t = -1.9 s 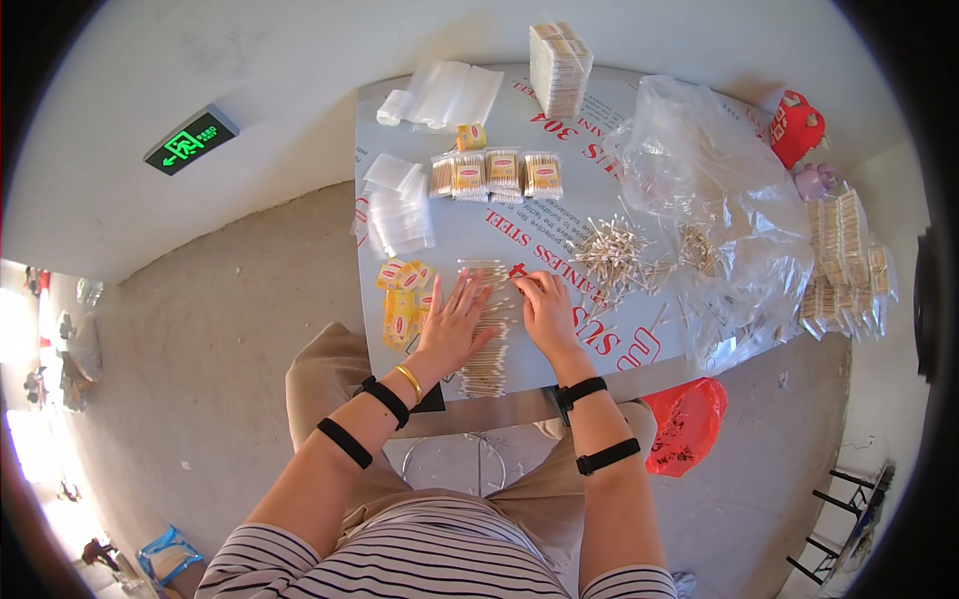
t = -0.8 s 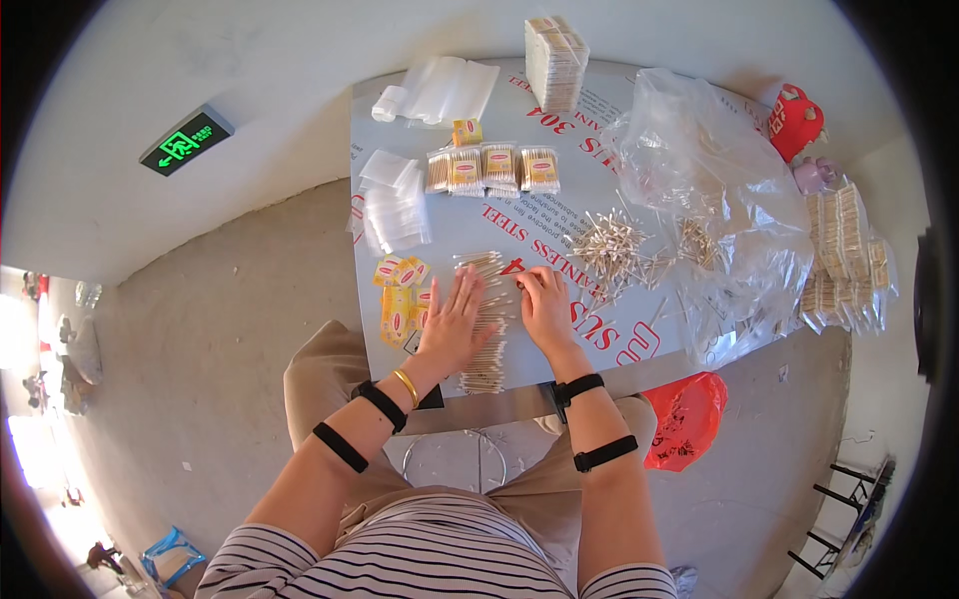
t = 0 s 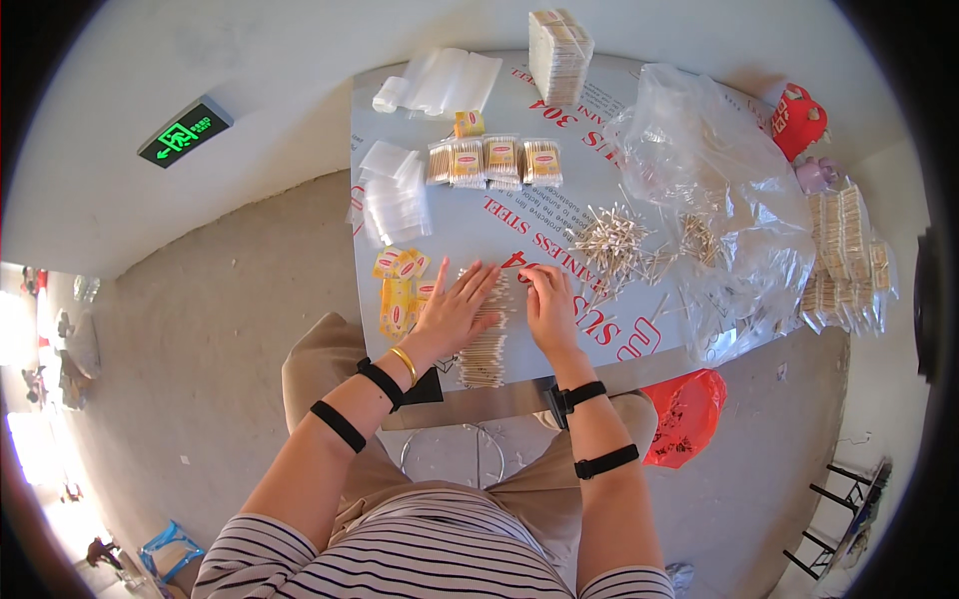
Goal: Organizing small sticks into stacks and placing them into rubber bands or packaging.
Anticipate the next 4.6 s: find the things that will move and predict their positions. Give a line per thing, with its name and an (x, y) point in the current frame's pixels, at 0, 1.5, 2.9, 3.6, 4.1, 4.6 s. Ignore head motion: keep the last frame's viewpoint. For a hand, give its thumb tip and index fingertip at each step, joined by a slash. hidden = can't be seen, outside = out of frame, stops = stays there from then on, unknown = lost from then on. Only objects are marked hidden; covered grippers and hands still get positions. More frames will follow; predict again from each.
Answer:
left hand: (496, 318)/(496, 271) (511, 327)/(498, 274) (500, 323)/(487, 275) (512, 315)/(499, 267) (524, 311)/(522, 264) (521, 304)/(520, 259)
right hand: (533, 291)/(524, 273) (550, 317)/(547, 292) (593, 307)/(593, 301) (542, 263)/(545, 260) (550, 270)/(551, 265) (605, 307)/(609, 306)

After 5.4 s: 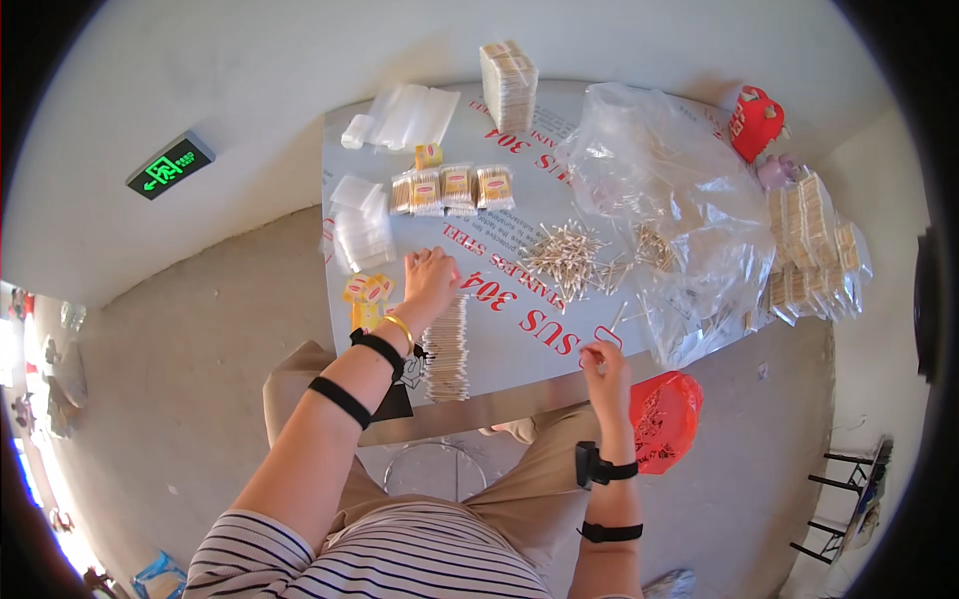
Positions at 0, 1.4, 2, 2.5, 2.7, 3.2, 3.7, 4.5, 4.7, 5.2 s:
single cotton swab: (590, 346) (531, 442) (538, 456) (618, 433) (695, 444) hidden hidden hidden hidden hidden
left hand: (454, 282)/(453, 280) (501, 447)/(523, 440) (505, 474)/(507, 456) (508, 460)/(506, 421) (470, 393)/(467, 358) (480, 300)/(478, 290) (473, 289)/(474, 281) (509, 274)/(510, 269) (494, 279)/(493, 275) (457, 283)/(457, 280)
right hand: (584, 354)/(587, 349) (569, 436)/(551, 428) (585, 452)/(576, 440) (645, 439)/(649, 435) (704, 449)/(710, 445) (538, 314)/(539, 307) (587, 339)/(590, 337) (644, 422)/(646, 417) (640, 420)/(643, 416) (528, 325)/(530, 311)

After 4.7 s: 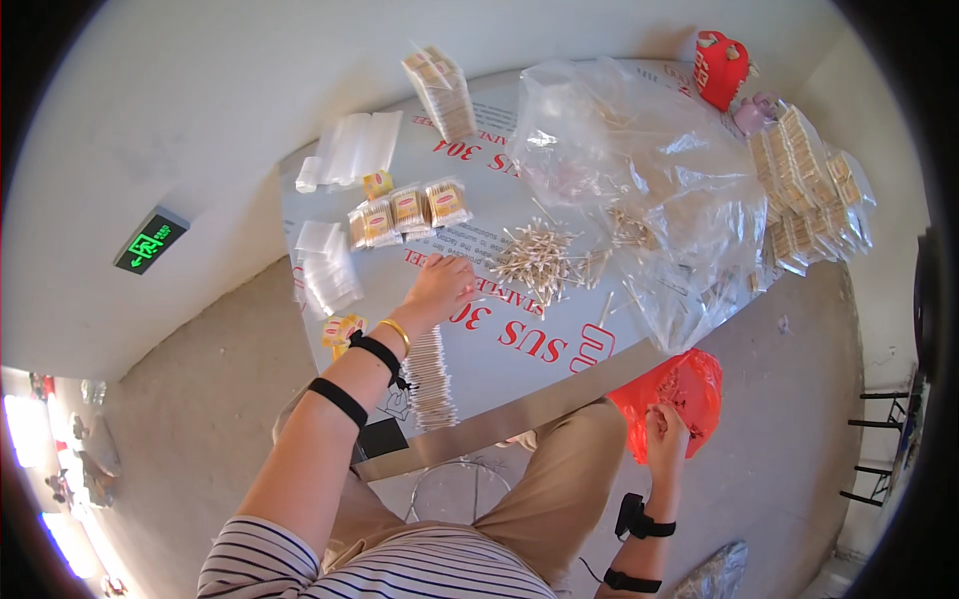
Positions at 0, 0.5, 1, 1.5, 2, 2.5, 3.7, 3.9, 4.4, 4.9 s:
left hand: (470, 293)/(468, 290) (434, 305)/(433, 301) (423, 290)/(423, 288) (423, 322)/(421, 311) (438, 325)/(429, 298) (461, 311)/(442, 267) (415, 317)/(418, 295) (446, 330)/(433, 287) (449, 334)/(423, 286) (450, 305)/(412, 265)
right hand: (650, 414)/(653, 409) (510, 336)/(510, 321) (465, 300)/(464, 297) (518, 286)/(514, 272) (471, 274)/(472, 271) (490, 292)/(489, 275) (451, 278)/(446, 276) (471, 289)/(466, 274) unknown

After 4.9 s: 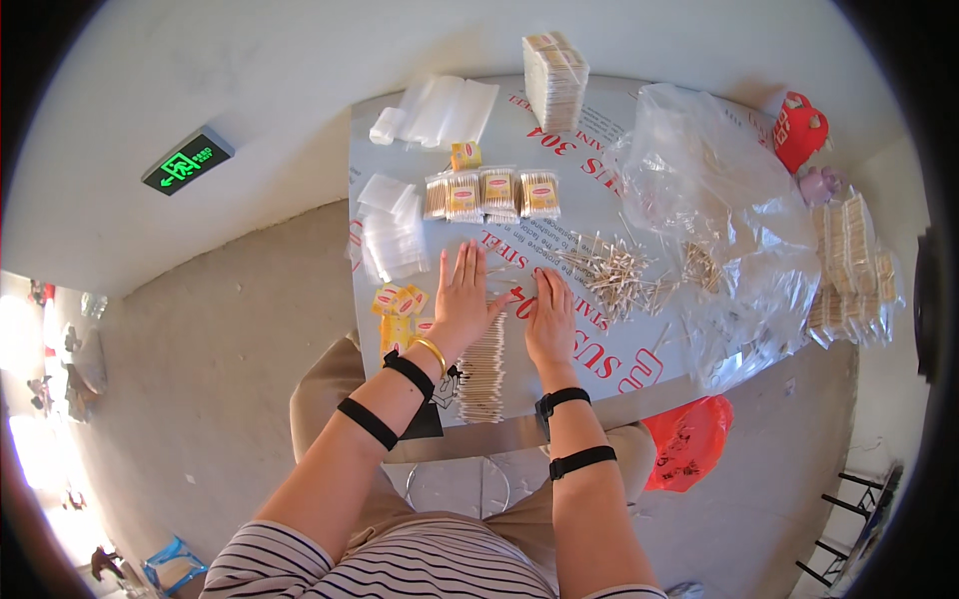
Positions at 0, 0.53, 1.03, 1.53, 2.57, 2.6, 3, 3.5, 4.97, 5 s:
left hand: (510, 297)/(480, 247) (500, 310)/(492, 264) (465, 295)/(460, 258) (441, 270)/(445, 249) (489, 305)/(480, 263) (491, 309)/(482, 265) (496, 316)/(486, 265) unknown
right hand: (537, 302)/(541, 271) (536, 301)/(540, 271) (536, 302)/(539, 271) (530, 291)/(533, 261) (513, 301)/(510, 268) (510, 301)/(507, 268) (520, 305)/(525, 269) stops

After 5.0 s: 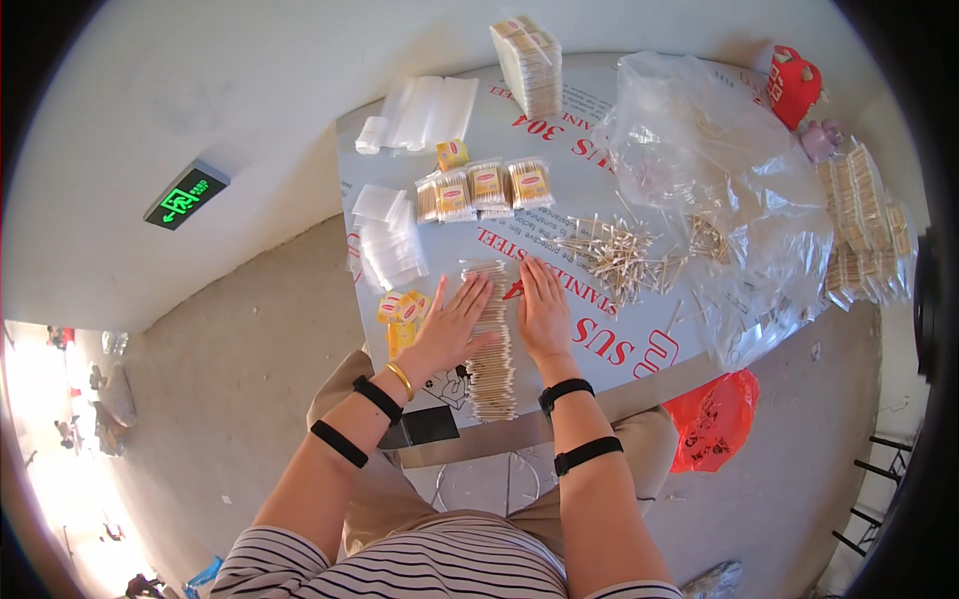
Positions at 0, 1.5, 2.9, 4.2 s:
right hand: (525, 294)/(526, 262) (529, 296)/(526, 263) (530, 297)/(529, 263) (549, 355)/(544, 324)

